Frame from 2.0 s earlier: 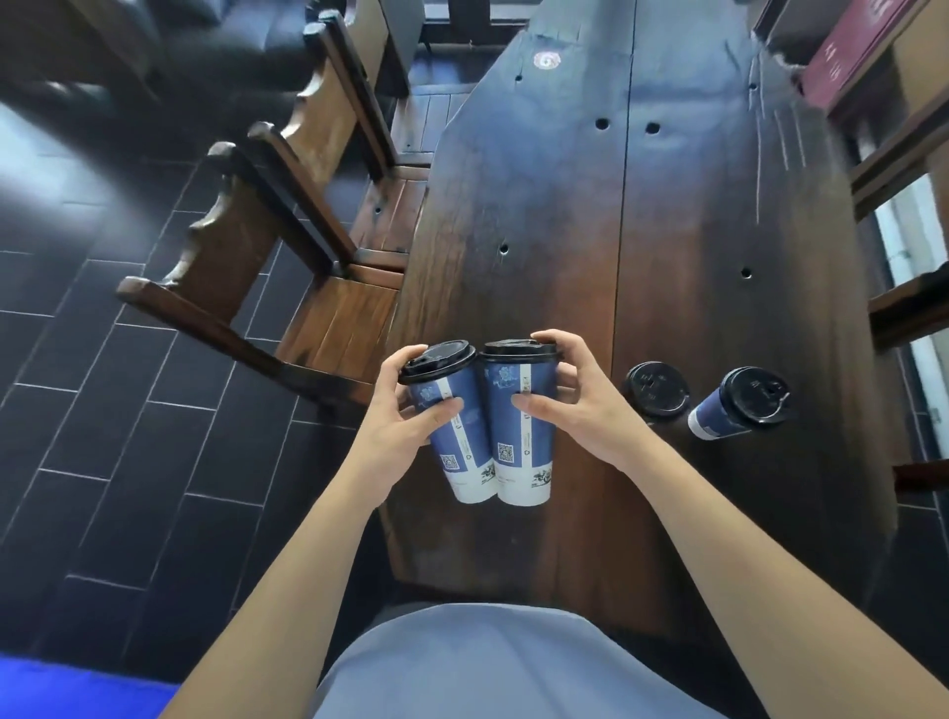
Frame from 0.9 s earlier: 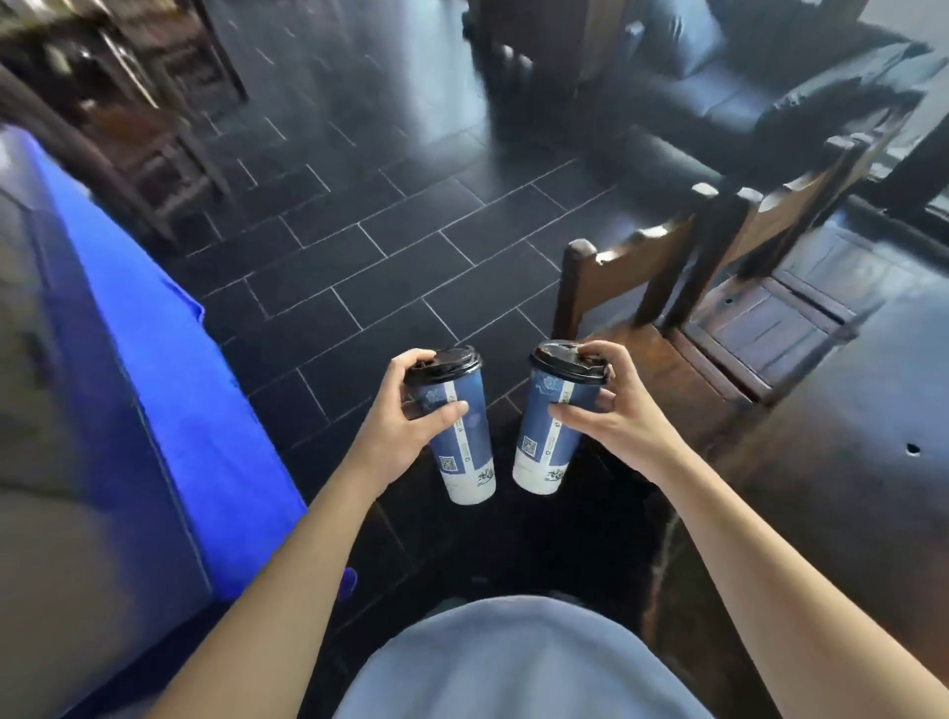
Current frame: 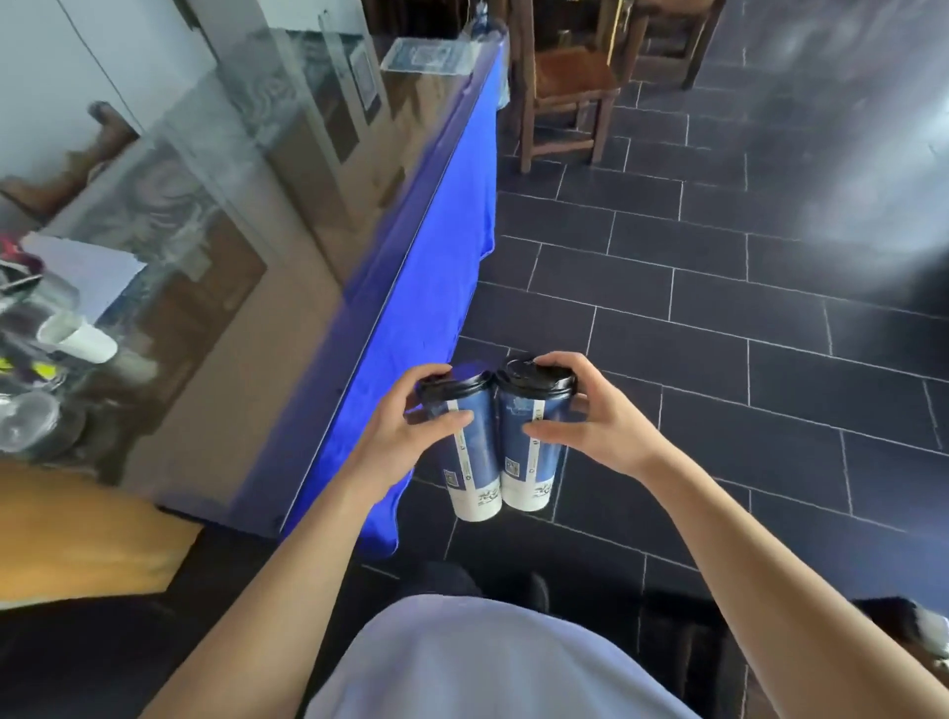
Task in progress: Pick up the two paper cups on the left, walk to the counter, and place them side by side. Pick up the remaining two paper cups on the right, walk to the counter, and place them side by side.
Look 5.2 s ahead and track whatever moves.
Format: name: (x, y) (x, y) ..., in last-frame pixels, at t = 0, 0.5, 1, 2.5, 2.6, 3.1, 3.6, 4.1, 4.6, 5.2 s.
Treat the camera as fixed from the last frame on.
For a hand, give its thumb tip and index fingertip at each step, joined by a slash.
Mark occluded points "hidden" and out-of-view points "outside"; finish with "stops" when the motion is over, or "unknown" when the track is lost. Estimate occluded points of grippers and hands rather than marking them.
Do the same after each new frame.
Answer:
blue paper cup with black lid: (467, 443) (400, 363) (296, 299) (173, 320) (173, 321) (173, 315) (178, 314) (178, 314) hidden hidden
blue paper cup with black lid: (532, 436) (457, 350) (355, 294) (233, 281) (238, 282) (235, 284) (234, 274) (234, 274) hidden hidden
left hand: (468, 415)/(453, 369) (392, 348)/(377, 308) (290, 280)/(264, 247) (192, 317)/(141, 301) (198, 319)/(146, 302) (197, 319)/(130, 303) (224, 361)/(151, 364) (307, 605)/(257, 649) outside outside
right hand: (530, 429)/(537, 368) (440, 326)/(431, 284) (321, 257)/(307, 223) (219, 264)/(182, 240) (227, 267)/(190, 243) (234, 265)/(189, 238) (212, 291)/(161, 278) (266, 519)/(203, 551) outside outside

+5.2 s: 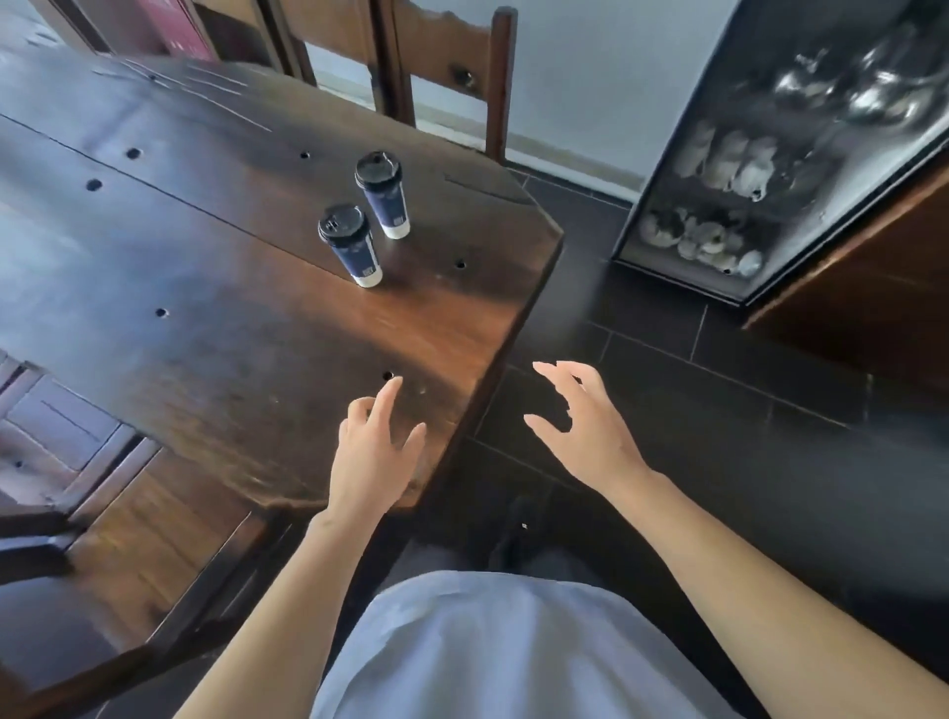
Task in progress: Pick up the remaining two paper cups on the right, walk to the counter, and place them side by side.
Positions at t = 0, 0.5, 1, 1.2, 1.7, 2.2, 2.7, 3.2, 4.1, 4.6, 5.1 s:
blue paper cup with black lid: (351, 246) (351, 246) (351, 246) (351, 246) (351, 246) (351, 246) (334, 237) (373, 252) (359, 236) (344, 172) (370, 228)
blue paper cup with black lid: (384, 194) (384, 194) (384, 194) (384, 194) (384, 194) (384, 194) (363, 193) (353, 200) (360, 190) (343, 134) (367, 173)
left hand: (419, 422)/(395, 376) (439, 284)/(417, 253) (384, 216)/(347, 198) (379, 221)/(319, 201) (365, 216)/(308, 204) (357, 243)/(319, 230) (336, 236)/(303, 229) (354, 236)/(331, 235) (340, 209)/(305, 221) (314, 131)/(271, 153) (335, 195)/(279, 220)
right hand: (530, 416)/(537, 367) (558, 285)/(556, 246) (487, 180)/(474, 149) (452, 175)/(436, 156) (406, 159)/(380, 148) (398, 184)/(363, 178) (380, 192)/(342, 175) (359, 200)/(328, 177) (348, 187)/(321, 163) (327, 118)/(282, 88) (361, 156)/(294, 134)

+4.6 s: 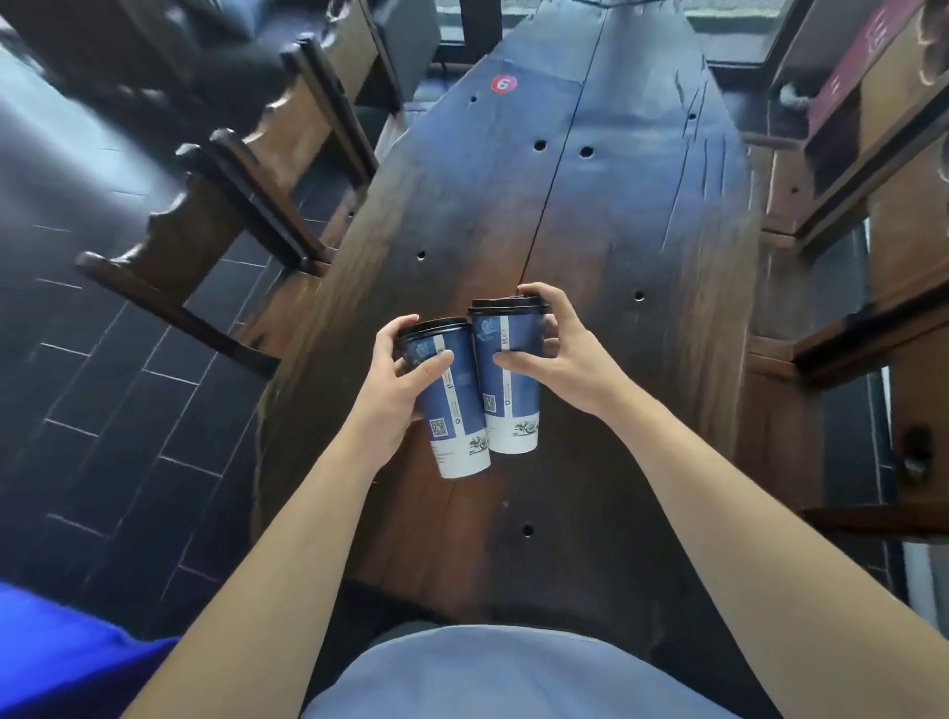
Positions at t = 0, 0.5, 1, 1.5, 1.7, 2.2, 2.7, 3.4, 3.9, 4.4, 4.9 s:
blue paper cup with black lid: (448, 397) (307, 473) (15, 579) outside outside outside outside outside outside outside outside
blue paper cup with black lid: (510, 375) (393, 439) (80, 531) outside outside outside outside outside outside outside outside
left hand: (453, 356)/(425, 321) (281, 439)/(252, 389) outside outside outside outside outside outside outside outside outside
right hand: (499, 357)/(518, 295) (368, 442)/(371, 359) outside/(4, 460) outside outside outside outside outside outside outside outside

